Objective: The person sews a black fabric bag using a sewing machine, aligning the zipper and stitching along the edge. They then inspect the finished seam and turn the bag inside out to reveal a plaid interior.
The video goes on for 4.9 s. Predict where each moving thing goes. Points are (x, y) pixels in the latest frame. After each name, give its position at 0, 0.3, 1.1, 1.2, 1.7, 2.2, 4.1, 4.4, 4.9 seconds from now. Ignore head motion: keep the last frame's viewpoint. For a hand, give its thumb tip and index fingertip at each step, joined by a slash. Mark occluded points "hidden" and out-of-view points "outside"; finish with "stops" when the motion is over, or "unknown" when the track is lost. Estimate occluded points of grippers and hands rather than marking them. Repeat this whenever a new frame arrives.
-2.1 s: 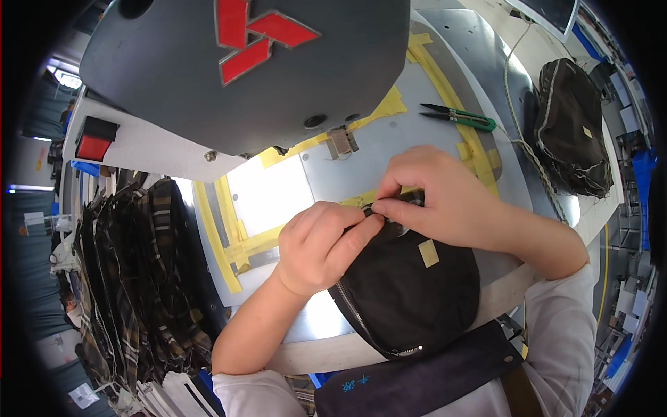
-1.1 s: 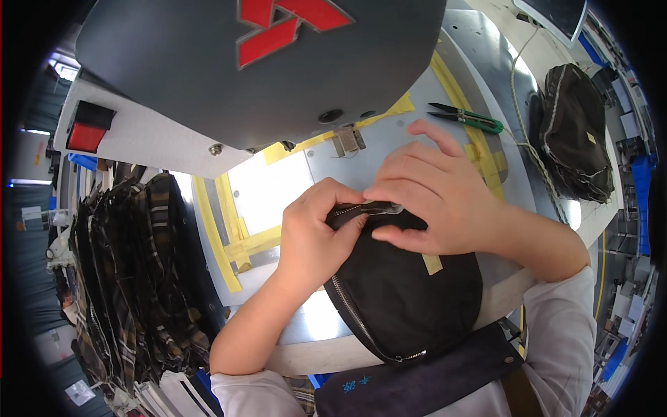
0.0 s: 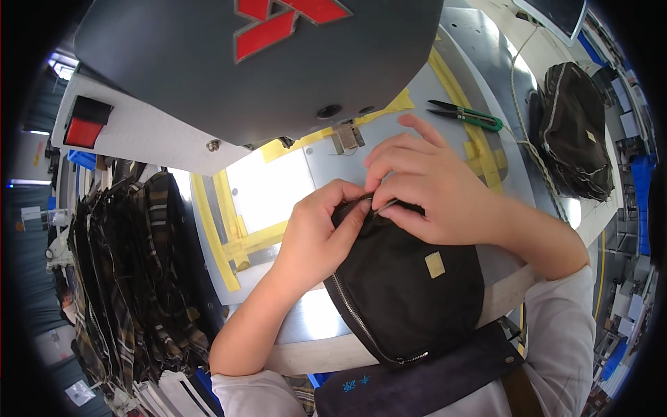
left hand: (363, 206)/(362, 200) (362, 206)/(361, 201) (360, 204)/(359, 200) (360, 204)/(360, 201) (365, 207)/(361, 205) (365, 211)/(360, 205) (351, 218)/(365, 202) (349, 221)/(360, 205) (367, 215)/(354, 212)
right hand: (389, 208)/(394, 201) (393, 202)/(393, 195) (384, 211)/(382, 205) (383, 211)/(381, 203) (384, 206)/(385, 196) (388, 205)/(392, 197) (392, 220)/(388, 222) (391, 223)/(390, 223) (375, 210)/(381, 195)

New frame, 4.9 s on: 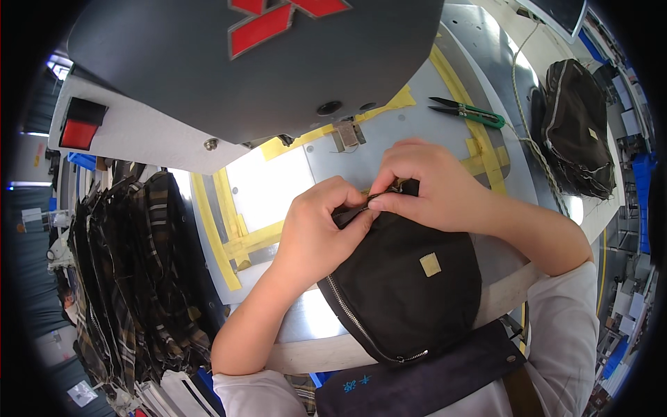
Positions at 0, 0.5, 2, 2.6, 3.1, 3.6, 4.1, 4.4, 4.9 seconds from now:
right hand: (377, 208)/(384, 193) (385, 200)/(386, 189) (393, 199)/(394, 187) (385, 209)/(387, 193) (386, 210)/(383, 196) (390, 216)/(385, 198) (385, 204)/(389, 187) (384, 207)/(382, 189) (382, 201)/(386, 185)

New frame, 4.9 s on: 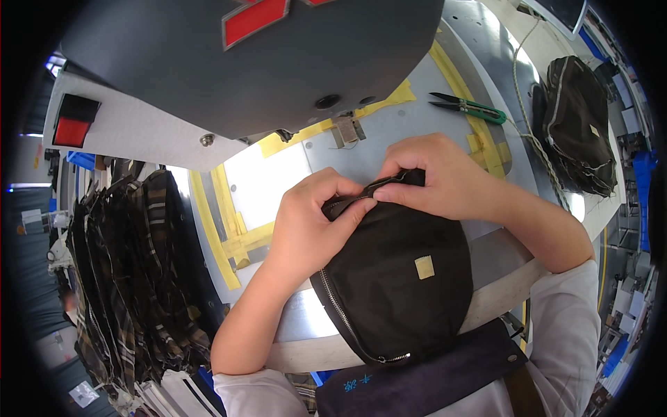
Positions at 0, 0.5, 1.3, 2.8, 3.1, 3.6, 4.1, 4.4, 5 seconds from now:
black zippered fabric bag: (395, 271) (394, 271) (393, 268) (403, 236) (405, 221) (403, 226) (397, 231) stops
left hand: (365, 203)/(352, 201) (366, 204)/(355, 199) (361, 204)/(356, 203) (335, 143)/(326, 143) (330, 132)/(325, 129) (322, 161)/(343, 146) (319, 162)/(342, 143) (320, 161)/(342, 143) (323, 167)/(343, 146)
right hand: (382, 198)/(386, 182) (383, 196)/(392, 185) (381, 197)/(390, 184) (367, 139)/(375, 134) (360, 121)/(365, 116) (359, 125)/(363, 118) (356, 124)/(361, 119) (359, 124)/(364, 120) (361, 127)/(366, 121)

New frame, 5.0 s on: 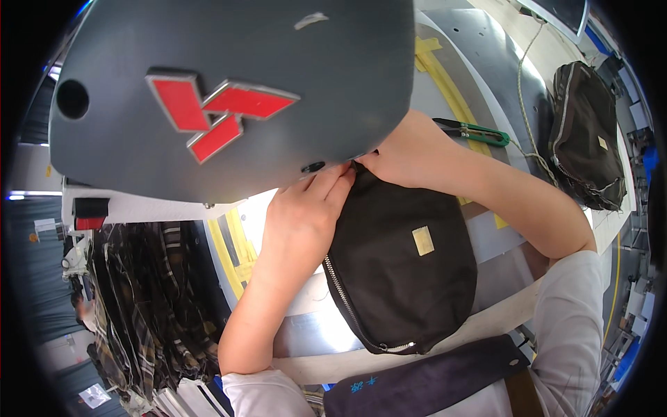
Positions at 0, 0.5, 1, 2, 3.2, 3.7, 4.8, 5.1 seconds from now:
left hand: (327, 198)/(345, 176) (327, 194)/(347, 174) (353, 197)/(359, 167) (366, 215)/(357, 166) (352, 217)/(357, 172) (350, 222)/(346, 178) (358, 221)/(350, 176) (360, 221)/(350, 176)
right hand: (364, 154)/(369, 148) (359, 144)/(367, 132) (358, 146)/(363, 135) (381, 154)/(380, 148) (381, 181)/(374, 167) (381, 180)/(376, 168) (390, 178)/(386, 169) (391, 177)/(388, 168)

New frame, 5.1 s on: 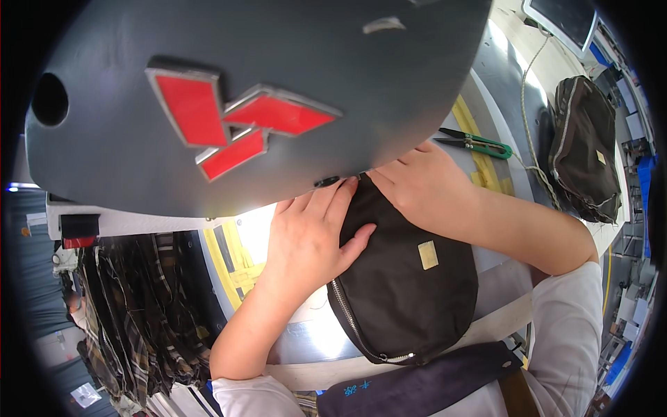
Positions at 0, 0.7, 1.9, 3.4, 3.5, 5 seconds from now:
black zippered fabric bag: (402, 270) (401, 267) (399, 261) (397, 261) (396, 260) (402, 328)
left hand: (359, 229)/(352, 183) (360, 225)/(349, 180) (356, 217)/(344, 174) (353, 205)/(339, 170) (353, 206)/(341, 171) (371, 279)/(378, 262)
right hand: (392, 186)/(390, 177) (391, 184)/(387, 175) (388, 175)/(376, 155) (390, 171)/(379, 155) (390, 172)/(380, 156) (487, 155)/(485, 131)

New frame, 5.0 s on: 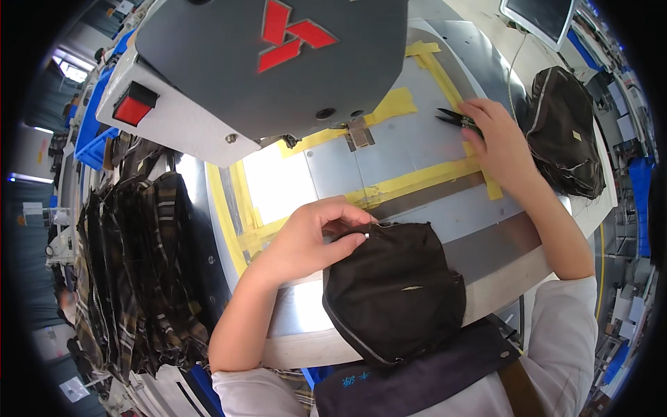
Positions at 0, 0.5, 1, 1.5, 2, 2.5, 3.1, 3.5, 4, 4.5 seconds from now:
black zippered fabric bag: (393, 291) (389, 291) (387, 299) (395, 272) (384, 271) (357, 279) (361, 281) (363, 279) (366, 287) (363, 280)
green thread snips: (465, 122) (403, 180) (378, 172) (412, 107) stops
left hand: (361, 242)/(367, 226) (362, 246)/(368, 229) (366, 256)/(372, 239) (361, 219)/(357, 200) (355, 220)/(351, 208) (345, 224)/(347, 205) (355, 231)/(347, 225) (356, 228)/(350, 220) (359, 238)/(355, 230) (359, 228)/(353, 207)
right hand: (465, 133)/(462, 112) (410, 188)/(413, 168) (383, 183)/(395, 167) (374, 207)/(377, 197) (370, 198)/(377, 209) (369, 212)/(373, 217) (370, 216)/(370, 217) (370, 214)/(374, 215) (380, 215)/(376, 221) (373, 213)/(374, 216)

